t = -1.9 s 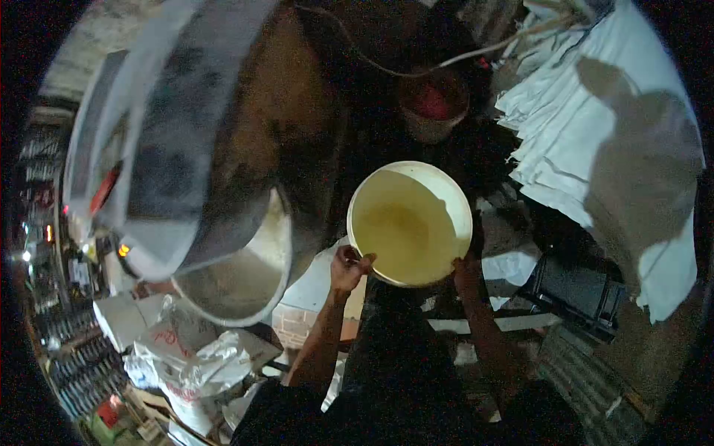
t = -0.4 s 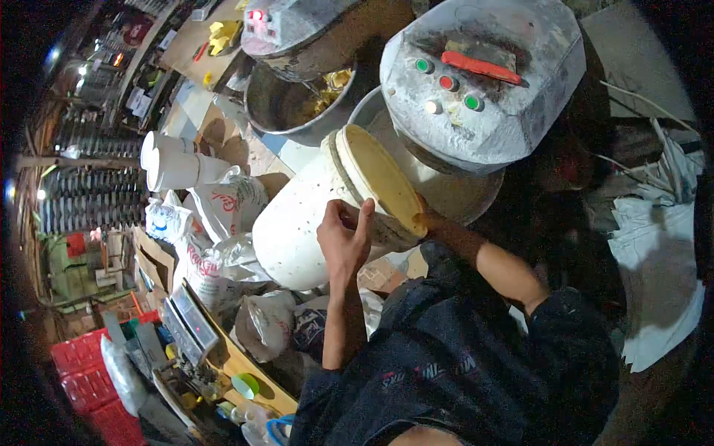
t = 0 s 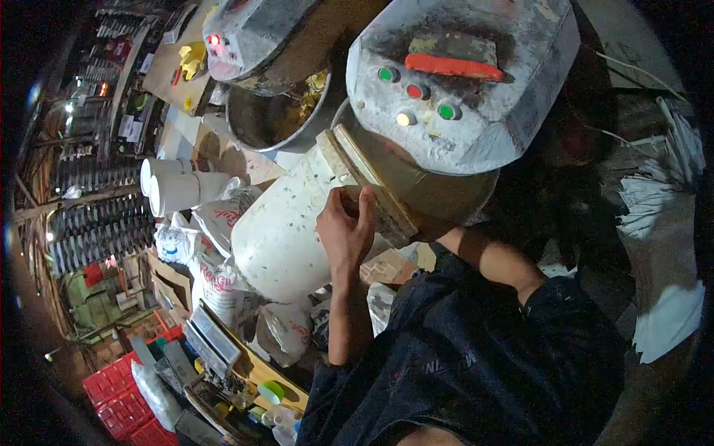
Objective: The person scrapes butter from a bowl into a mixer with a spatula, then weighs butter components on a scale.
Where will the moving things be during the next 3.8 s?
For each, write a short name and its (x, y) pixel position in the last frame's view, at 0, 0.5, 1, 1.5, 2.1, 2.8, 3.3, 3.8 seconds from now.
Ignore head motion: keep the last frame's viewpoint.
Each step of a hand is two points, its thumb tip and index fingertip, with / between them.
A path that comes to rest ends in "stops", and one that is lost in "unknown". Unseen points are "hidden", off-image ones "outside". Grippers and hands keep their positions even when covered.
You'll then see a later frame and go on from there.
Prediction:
white plastic bucket: (316, 217) (300, 212) (313, 193) (299, 247) (411, 326) (548, 202) (540, 197) (531, 177)
left hand: (368, 189)/(356, 201) (396, 174)/(375, 176) (433, 185)/(391, 177) (412, 271)/(368, 250) (392, 437)/(378, 402) (432, 309)/(425, 307) (403, 334)/(401, 338) (424, 364)/(420, 365)
right hand: (395, 218)/(396, 195) (414, 235)/(415, 213) (445, 255)/(434, 232) (377, 271)/(379, 251) (551, 310)/(542, 293) (561, 232)/(557, 229) (541, 228)/(538, 223) (506, 254)/(507, 257)

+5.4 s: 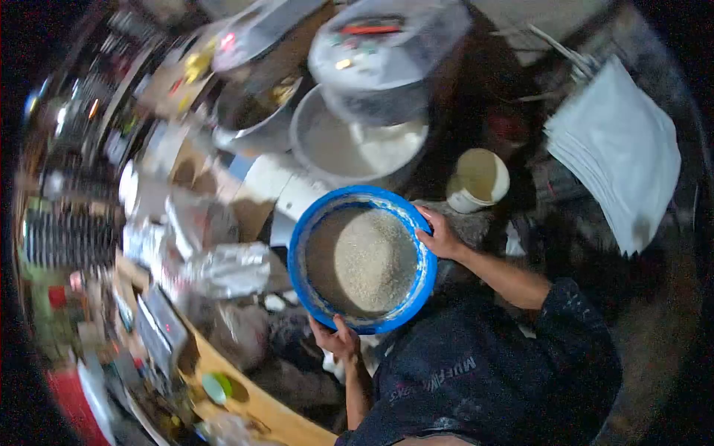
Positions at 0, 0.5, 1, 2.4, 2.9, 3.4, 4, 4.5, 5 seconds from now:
blue plastic basin: (363, 260) (465, 176) (462, 177) (477, 178) (474, 186) (488, 165) (475, 165) (458, 142) (445, 123)
left hand: (371, 274)/(348, 267) (446, 178)/(435, 168) (454, 162)/(450, 158) (459, 156)/(457, 154) (398, 238)/(393, 231) (414, 221)/(407, 223) (454, 182)/(450, 176) (426, 187)/(423, 176) (419, 183)/(410, 169)
right hand: (444, 189)/(439, 167) (496, 182)/(499, 177) (493, 188)/(495, 187) (499, 198)/(498, 200) (502, 198)/(503, 195) (500, 169)/(504, 174) (467, 165)/(478, 159) (426, 164)/(416, 152) (435, 112)/(434, 95)

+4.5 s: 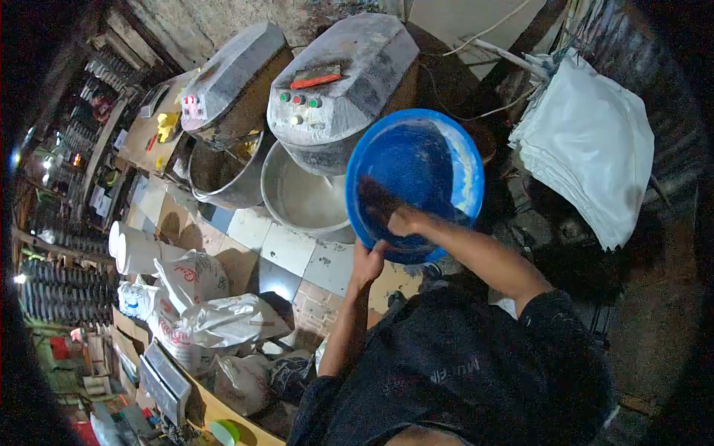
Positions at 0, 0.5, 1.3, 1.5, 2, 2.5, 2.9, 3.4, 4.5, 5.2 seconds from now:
blue plastic basin: (414, 185) (394, 168) (414, 151) (382, 150) (380, 157) (363, 156) (368, 157) (390, 152) (368, 134) (388, 150)
left hand: (381, 242)/(379, 230) (371, 241)/(362, 226) (385, 214)/(382, 203) (363, 206)/(355, 192) (343, 202)/(334, 188) (369, 222)/(376, 218) (372, 224)/(381, 221) (366, 216)/(365, 210) (372, 196)/(371, 199) (376, 209)/(377, 209)
right hand: (387, 211)/(377, 200) (374, 164)/(375, 142) (392, 155)/(382, 140) (406, 208)/(422, 216) (445, 185)/(440, 180) (405, 212)/(401, 205) (400, 221)/(394, 214) (411, 216)/(426, 208) (426, 177)/(425, 174) (432, 199)/(429, 195)

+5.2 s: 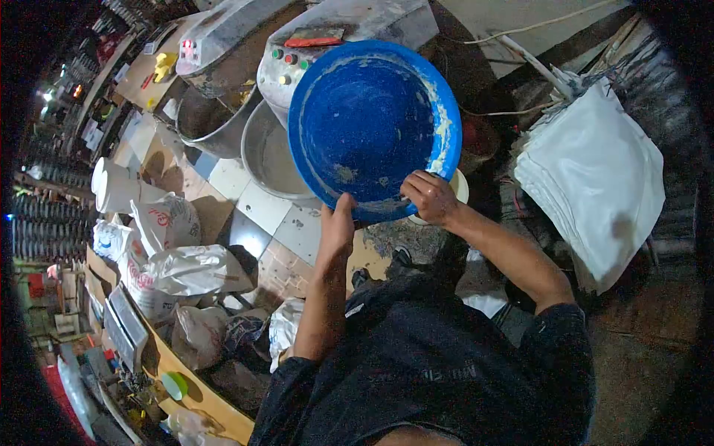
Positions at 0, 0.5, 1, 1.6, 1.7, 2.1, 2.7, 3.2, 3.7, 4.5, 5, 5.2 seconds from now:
blue plastic basin: (374, 132) (427, 125) (445, 137) (441, 113) (449, 113) (447, 115) (451, 143) (452, 181) (429, 195) (231, 432) (224, 445) (217, 438)
left hand: (346, 194)/(348, 194) (387, 174)/(385, 173) (408, 170)/(402, 168) (407, 156)/(401, 155) (413, 154)/(407, 152) (417, 154)/(412, 152) (430, 191)/(424, 175) (365, 273)/(359, 264) (343, 292)/(337, 285) (269, 436)/(269, 433) (244, 438)/(263, 432) (224, 393)/(230, 384)
right hand: (412, 196)/(408, 190) (433, 191)/(426, 187) (437, 222)/(424, 184) (426, 148)/(413, 139) (425, 147)/(409, 138) (423, 132)/(411, 115) (435, 146)/(433, 156) (478, 209)/(472, 208) (451, 185)/(455, 180) (203, 246)/(203, 243) (220, 188)/(219, 183) (209, 190)/(209, 185)

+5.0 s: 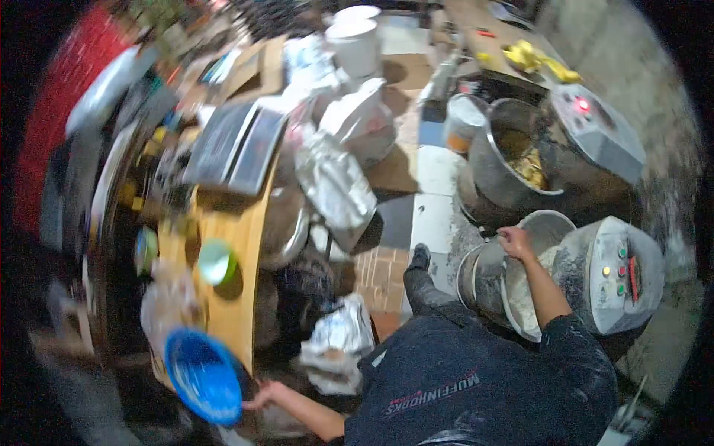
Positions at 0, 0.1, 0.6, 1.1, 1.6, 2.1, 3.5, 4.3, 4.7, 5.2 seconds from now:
round metal bowl: (520, 62) (520, 62) (520, 62) (520, 62) (520, 62) (518, 60) (546, 178) (523, 249) stops
butter-coated white spatula: hidden (534, 63) (534, 63) (532, 58) (557, 57) (567, 84) (575, 193) (546, 271) (528, 271) (523, 276)
heap of yellow butter chunks: (520, 55) (520, 55) (520, 55) (520, 55) (520, 55) (521, 52) (565, 156) (552, 245) (562, 251) (566, 253)
left hand: (241, 398)/(253, 396) (268, 343)/(282, 339) (378, 214)/(380, 217) (401, 84)/(402, 87) (513, 55)/(515, 60) (519, 64)/(519, 69) (529, 158)/(526, 161) (516, 236)/(513, 235) (521, 246)/(521, 244) (529, 251)/(524, 252)
right hand: (501, 240)/(501, 232) (491, 223)/(491, 215) (529, 95)/(530, 93) (528, 63)/(527, 69) (549, 62)/(547, 65) (556, 85)/(552, 87) (575, 219)/(563, 220) (549, 288)/(540, 299) (529, 282)/(522, 295) (526, 287)/(526, 289)

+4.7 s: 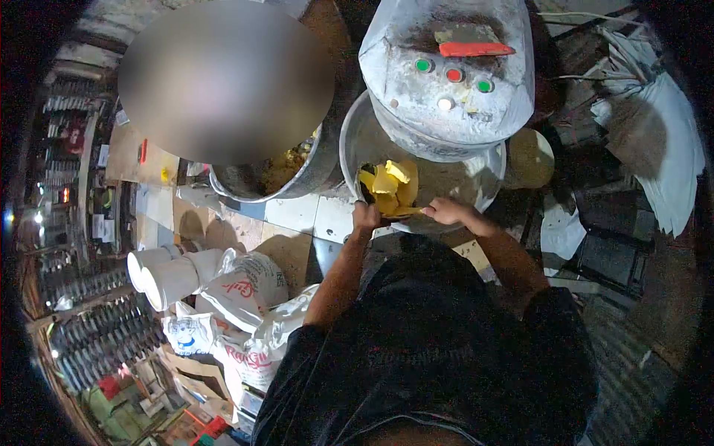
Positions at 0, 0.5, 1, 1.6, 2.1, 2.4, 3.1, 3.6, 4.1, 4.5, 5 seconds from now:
round metal bowl: (384, 194) (385, 193) (380, 192) (355, 184) (332, 175) (337, 180) (338, 183) (328, 204) (331, 204) (315, 200) (323, 185)
butter-coated white spatula: (408, 211) (413, 209) (416, 189) (415, 186) (359, 200) (361, 175) (370, 155) (414, 167) (453, 190) (460, 204) (333, 171)
heap of yellow butter chunks: (390, 184) (394, 183) (394, 172) (381, 154) (381, 154) (381, 154) hidden hidden hidden hidden hidden
left hand: (376, 208)/(373, 207) (383, 198)/(384, 202) (375, 191)/(372, 192) (329, 198)/(331, 198) (330, 216)/(314, 203) (338, 226)/(313, 208) (327, 224)/(313, 207) (321, 235)/(319, 226) (320, 241)/(320, 232) (308, 237)/(307, 231) (312, 234)/(304, 214)
right hand: (422, 211)/(436, 215) (427, 208)/(431, 195) (442, 195)/(432, 193) (438, 199)/(447, 209) (388, 209)/(394, 220) (389, 193)/(397, 197) (394, 178)/(396, 163) (444, 193)/(445, 185) (475, 214)/(477, 204) (466, 215)/(472, 208) (360, 199)/(364, 190)

